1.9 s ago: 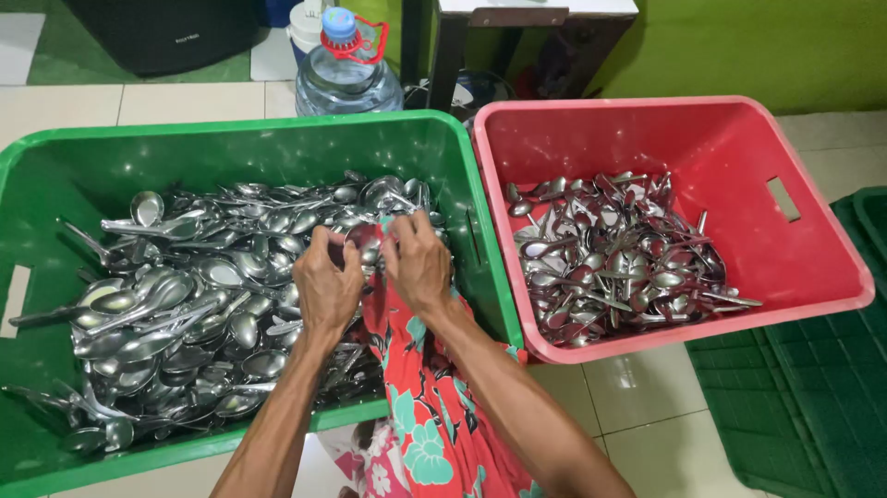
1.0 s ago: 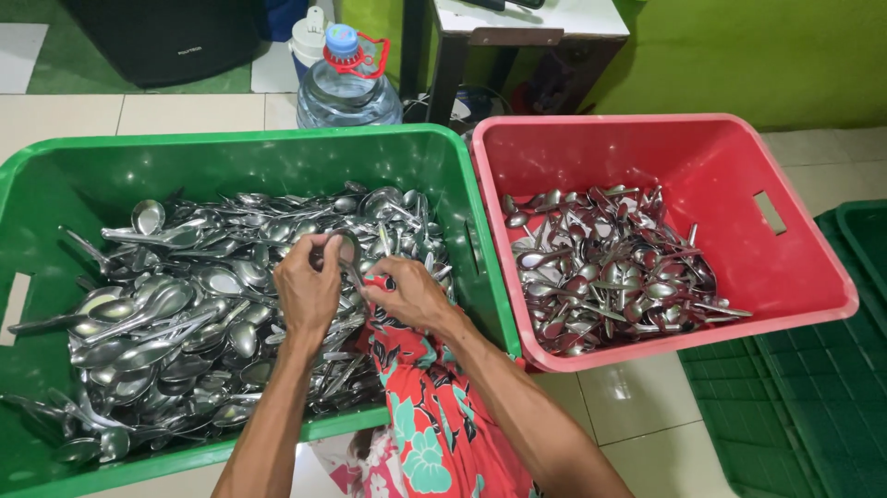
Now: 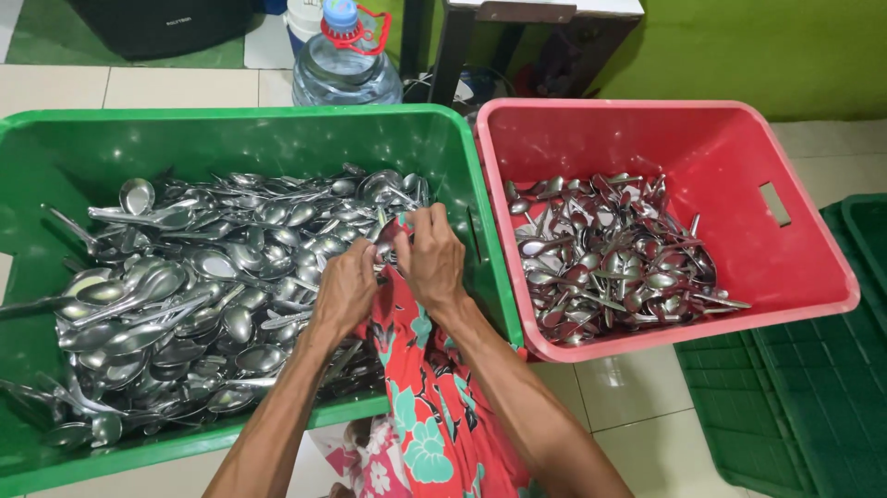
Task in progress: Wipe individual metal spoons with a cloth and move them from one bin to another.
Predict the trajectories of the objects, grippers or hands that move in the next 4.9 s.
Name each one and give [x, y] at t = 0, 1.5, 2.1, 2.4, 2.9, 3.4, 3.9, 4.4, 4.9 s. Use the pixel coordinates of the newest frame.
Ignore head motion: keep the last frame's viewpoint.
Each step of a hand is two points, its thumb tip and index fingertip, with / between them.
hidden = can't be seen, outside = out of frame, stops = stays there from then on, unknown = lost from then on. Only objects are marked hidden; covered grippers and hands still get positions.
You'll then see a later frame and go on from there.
wide metal soup spoon: [387, 241] [381, 230] [386, 263] [374, 275] [337, 251] [340, 239] [340, 243] [336, 240] [351, 246]
left hand: [371, 248]/[379, 263] [364, 244]/[368, 252] [372, 248]/[373, 229] [363, 234]/[368, 234] [305, 211]/[310, 213] [314, 218]/[320, 221] [321, 217]/[327, 221] [304, 223]/[299, 212] [362, 243]/[366, 250]
right hand: [403, 235]/[407, 221] [431, 221]/[429, 211] [393, 243]/[394, 230] [369, 266]/[369, 245] [367, 287]/[365, 295] [393, 238]/[382, 222] [374, 271]/[365, 262] [380, 258]/[378, 258] [450, 209]/[442, 221]

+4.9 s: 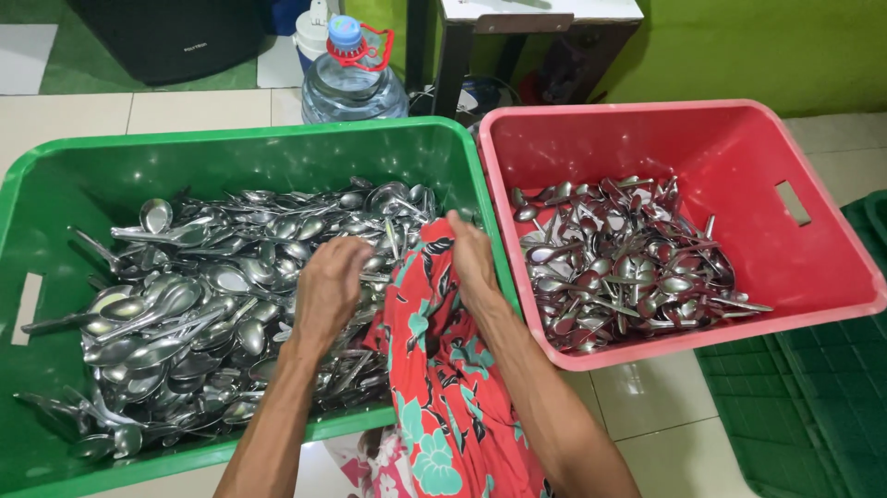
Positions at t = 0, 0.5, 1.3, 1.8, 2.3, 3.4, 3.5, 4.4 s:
red floral cloth: [441, 373] [436, 386] [444, 390] [445, 401] [446, 390] [446, 409] [448, 402] [440, 406]
wide metal soup spoon: [357, 254] [372, 259] [359, 241] [358, 233] [351, 270] hidden hidden hidden
left hand: [368, 250]/[372, 257] [357, 249]/[369, 261] [363, 239]/[371, 220] [357, 207]/[379, 222] [326, 234]/[364, 238] [329, 245]/[314, 242] [295, 258]/[260, 242] [219, 203]/[203, 208]
right hand: [454, 214]/[447, 226] [433, 231]/[425, 213] [370, 261]/[392, 274] [374, 273]/[354, 258] [360, 290]/[346, 273] [370, 319]/[375, 314] [371, 316]/[377, 311] [388, 276]/[387, 280]

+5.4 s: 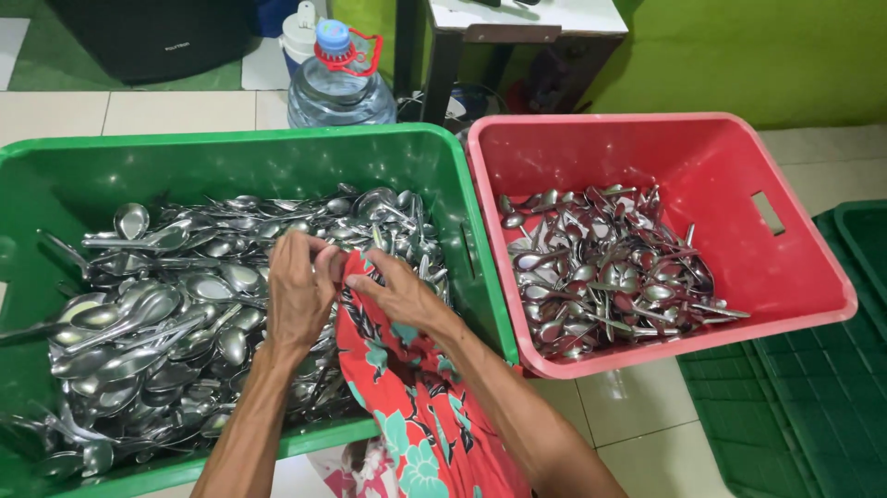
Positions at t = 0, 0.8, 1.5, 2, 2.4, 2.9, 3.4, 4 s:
long-handled metal spoon: hidden [297, 263] [388, 189] [324, 219] [291, 214] [372, 233] [377, 243] [361, 226]
left hand: [336, 245]/[328, 254] [272, 233]/[267, 242] [396, 267]/[399, 275] [359, 241]/[373, 256] [295, 247]/[317, 239] [354, 261]/[366, 275] [361, 267]/[375, 283] [354, 261]/[364, 256]
right hand: [353, 285]/[359, 267] [362, 297]/[357, 289] [409, 234]/[412, 233] [362, 262]/[367, 247] [370, 265]/[378, 283] [378, 238]/[377, 228] [380, 233]/[391, 224] [421, 215]/[417, 193]

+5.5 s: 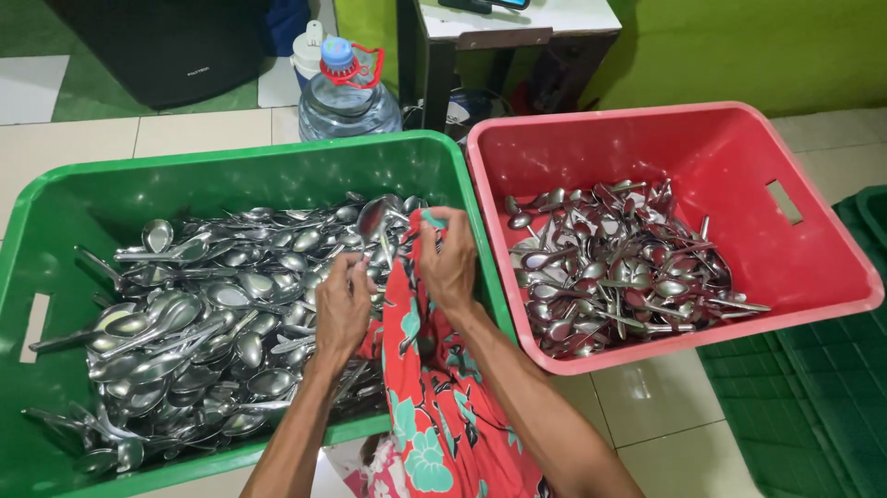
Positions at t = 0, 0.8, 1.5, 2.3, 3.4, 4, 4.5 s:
red floral cloth: [435, 380] [435, 374] [435, 379] [431, 401] [426, 378] [425, 399] [420, 386]
long-handled metal spoon: [370, 230] [380, 231] [382, 230] [304, 289] [290, 252] [306, 257] [298, 231]
left hand: [359, 266]/[370, 264] [361, 260]/[384, 270] [372, 261]/[391, 272] [262, 231]/[282, 225] [279, 238]/[276, 239] [279, 230]/[298, 225] [309, 236]/[324, 222]
right hand: [427, 224]/[430, 214] [448, 220]/[452, 200] [420, 220]/[410, 220] [341, 318]/[345, 326] [413, 231]/[422, 208] [349, 293]/[362, 280] [382, 253]/[386, 259]

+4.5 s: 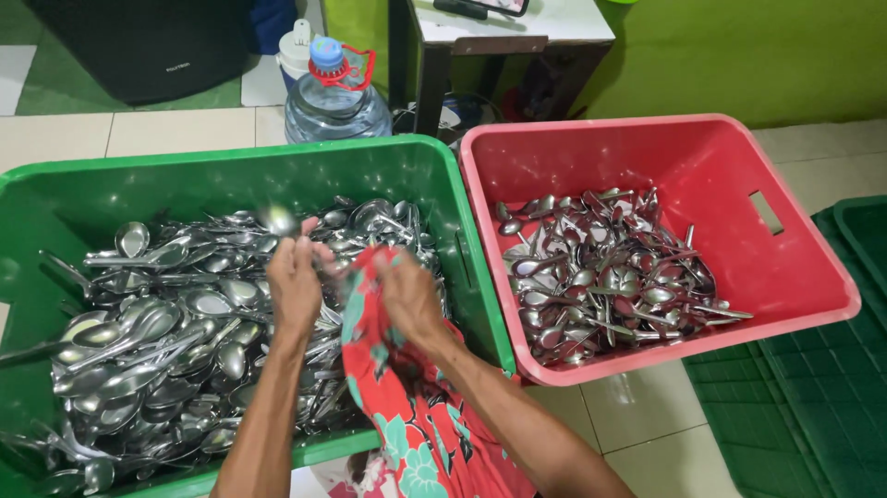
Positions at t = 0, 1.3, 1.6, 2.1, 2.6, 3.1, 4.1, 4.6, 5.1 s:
red floral cloth: [413, 394] [424, 407] [427, 413] [422, 369] [404, 362] [402, 369] [429, 356] [423, 347] [418, 338]
long-handled metal spoon: [288, 235] [264, 253] hidden hidden hidden hidden hidden hidden hidden
left hand: [300, 240]/[315, 226] [267, 255]/[257, 257] [454, 196]/[434, 150] [365, 290]/[355, 301] [306, 241]/[315, 245] [319, 228]/[333, 262] [395, 284]/[403, 299] [297, 269]/[303, 265] [301, 282]/[300, 267]
right hand: [376, 258]/[379, 264] [370, 305]/[369, 270] [378, 290]/[386, 293] [424, 218]/[425, 245] [409, 269]/[393, 266] [406, 258]/[392, 269] [476, 188]/[441, 190] [447, 225]/[456, 214] [411, 241]/[406, 216]

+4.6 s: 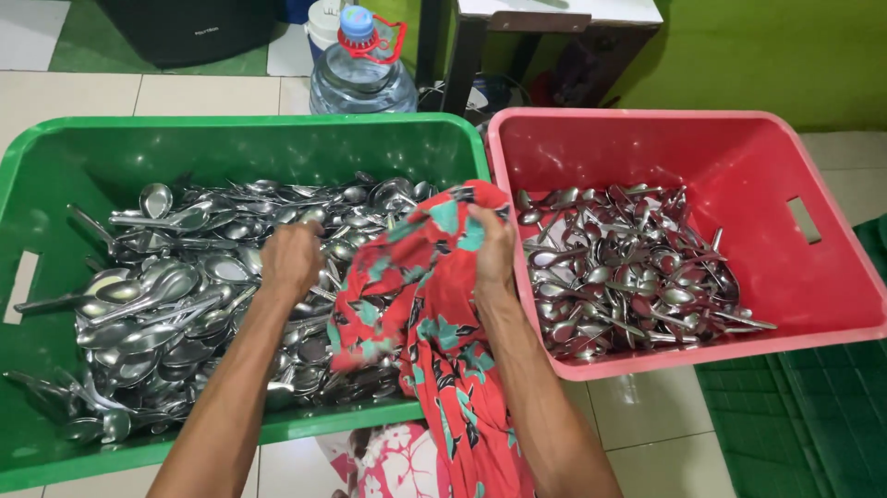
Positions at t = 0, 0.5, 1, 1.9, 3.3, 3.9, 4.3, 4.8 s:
red floral cloth: [438, 332] [436, 323] [456, 292] [441, 339] [446, 333] [455, 336] [454, 338] [451, 357]
oval metal tablespoon: hidden hidden hidden [372, 213] [440, 231] [440, 230] [431, 228] [408, 237]
left hand: [316, 242]/[322, 239] [319, 256]/[318, 241] [322, 253]/[327, 245] [390, 218]/[379, 224] [366, 274]/[361, 271] [401, 270]/[398, 292] [397, 264]/[397, 289] [392, 260]/[400, 266]
right hand: [472, 210]/[481, 199] [436, 223]/[432, 197] [517, 169]/[535, 142] [392, 248]/[424, 199] [468, 196]/[475, 187] [460, 203]/[480, 195] [448, 205]/[475, 191] [417, 227]/[426, 194]

